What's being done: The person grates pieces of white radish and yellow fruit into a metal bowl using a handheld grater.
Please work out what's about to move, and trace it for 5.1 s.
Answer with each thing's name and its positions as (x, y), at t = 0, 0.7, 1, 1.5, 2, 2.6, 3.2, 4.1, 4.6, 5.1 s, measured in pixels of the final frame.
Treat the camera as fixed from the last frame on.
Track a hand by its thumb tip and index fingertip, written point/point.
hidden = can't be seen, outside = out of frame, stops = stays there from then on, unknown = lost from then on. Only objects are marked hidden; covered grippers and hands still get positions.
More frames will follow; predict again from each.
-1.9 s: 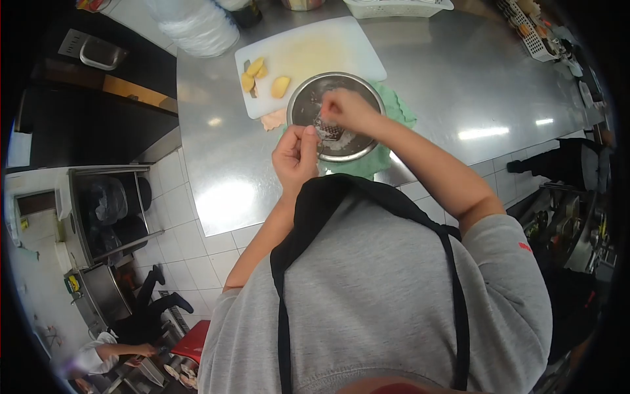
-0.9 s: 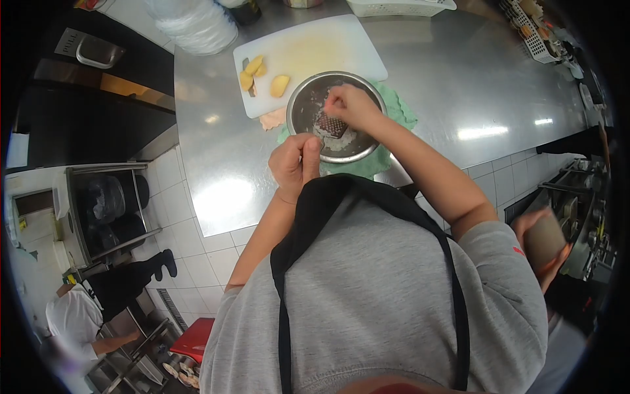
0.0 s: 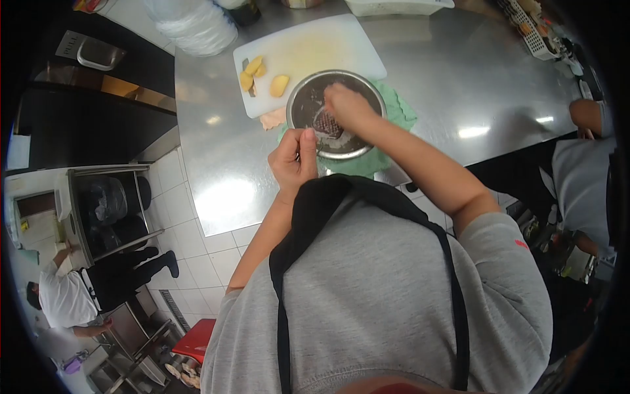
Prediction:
small white radish piece: (328, 106) hidden hidden hidden (318, 96) (339, 105) (324, 114) (311, 119) (318, 112) (325, 107)
left hand: (308, 131)/(312, 140) (310, 127)/(313, 139) (305, 127)/(310, 139) (308, 125)/(312, 138) (302, 122)/(307, 134) (309, 123)/(313, 137) (304, 123)/(309, 139) (298, 119)/(305, 137) (303, 118)/(308, 133) (307, 117)/(313, 132)
right hand: (327, 105)/(331, 102) (319, 106)/(322, 101) (318, 105)/(320, 102) (316, 98)/(318, 94) (318, 96)/(319, 97) (335, 113)/(340, 106) (325, 115)/(331, 109) (316, 114)/(325, 109) (318, 113)/(328, 109) (324, 105)/(332, 101)

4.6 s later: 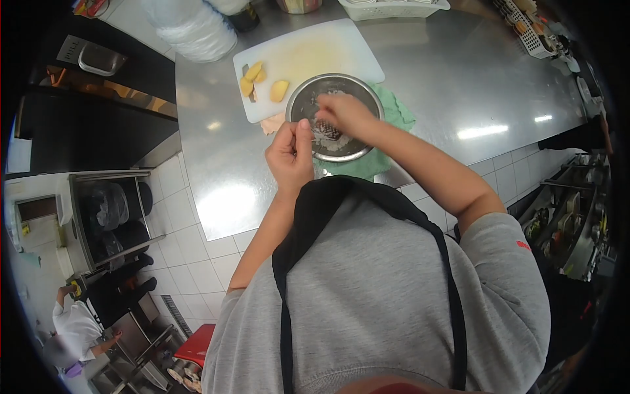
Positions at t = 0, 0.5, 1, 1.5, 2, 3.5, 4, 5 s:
small metal handheld grater: (328, 127) (334, 126) (338, 126) (341, 128) (356, 124) (339, 127) (338, 129) (343, 121)
small white radish piece: (319, 117) (325, 112) (324, 105) (325, 122) (363, 106) (331, 110) (336, 104) (344, 94)
left hand: (304, 123)/(309, 139) (309, 123)/(315, 138) (311, 118)/(314, 134) (312, 114)/(315, 133) (319, 101)/(339, 114) (253, 62)/(270, 68) (256, 61)/(274, 67) (281, 63)/(296, 72)
right hand: (319, 118)/(329, 114) (324, 110)/(333, 105) (324, 112)/(328, 107) (339, 126)/(334, 121) (367, 108)/(361, 103) (340, 116)/(340, 114) (330, 118)/(333, 116) (349, 98)/(349, 93)

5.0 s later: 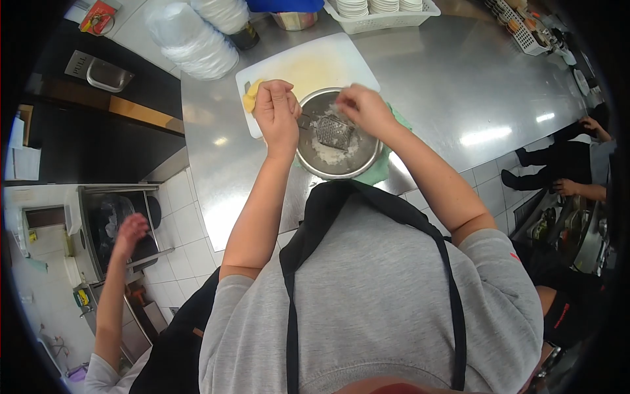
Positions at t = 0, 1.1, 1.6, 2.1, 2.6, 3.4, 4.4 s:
small metal handheld grater: (332, 132) (345, 137) (349, 145) (337, 158) (335, 146) (323, 142) (323, 148)
small white radish piece: (336, 106) (359, 111) (363, 111) (318, 146) (327, 123) hidden hidden
large peeled yellow chunk: (282, 107) (282, 107) (282, 107) (282, 107) (282, 107) (282, 107) (327, 148)
left hand: (272, 82)/(286, 89) (314, 81)/(329, 88) (359, 163)/(360, 166) (332, 179)/(334, 185) (337, 178)/(334, 186) (319, 171)/(322, 182) (318, 168)/(322, 178)
right hand: (341, 110)/(341, 106) (365, 112)/(366, 109) (368, 113)/(369, 109) (329, 143)/(325, 137) (333, 132)/(332, 128) (298, 96)/(292, 94) (332, 143)/(332, 137)

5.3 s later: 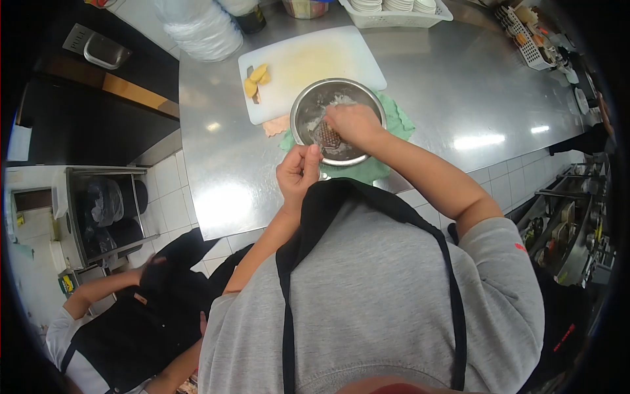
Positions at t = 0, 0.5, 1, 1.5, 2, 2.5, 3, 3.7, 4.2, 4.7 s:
large peeled yellow chunk: (330, 126) (334, 126) (330, 126) (328, 134) hidden hidden hidden (284, 79) (344, 104) (333, 115)
left hand: (312, 148)/(317, 160) (303, 140)/(314, 153) (311, 152)/(322, 158) (293, 137)/(311, 147) (296, 134)/(314, 147) (300, 135)/(316, 149) (300, 140)/(315, 154) stops
right hand: (330, 120)/(336, 117) (329, 122)/(334, 116) (333, 127)/(332, 117) (331, 129)/(330, 123) (321, 115)/(321, 108) (324, 110)/(325, 102) (355, 117)/(355, 111) (279, 89)/(282, 81) (337, 109)/(335, 97) (331, 115)/(328, 103)

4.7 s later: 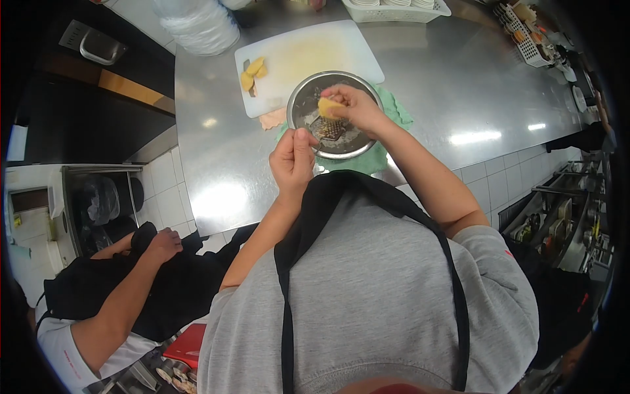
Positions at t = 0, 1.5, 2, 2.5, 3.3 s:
right hand: (328, 108)/(325, 96) (329, 113)/(333, 110) (329, 113)/(334, 111) (332, 110)/(332, 97) (334, 115)/(336, 106)

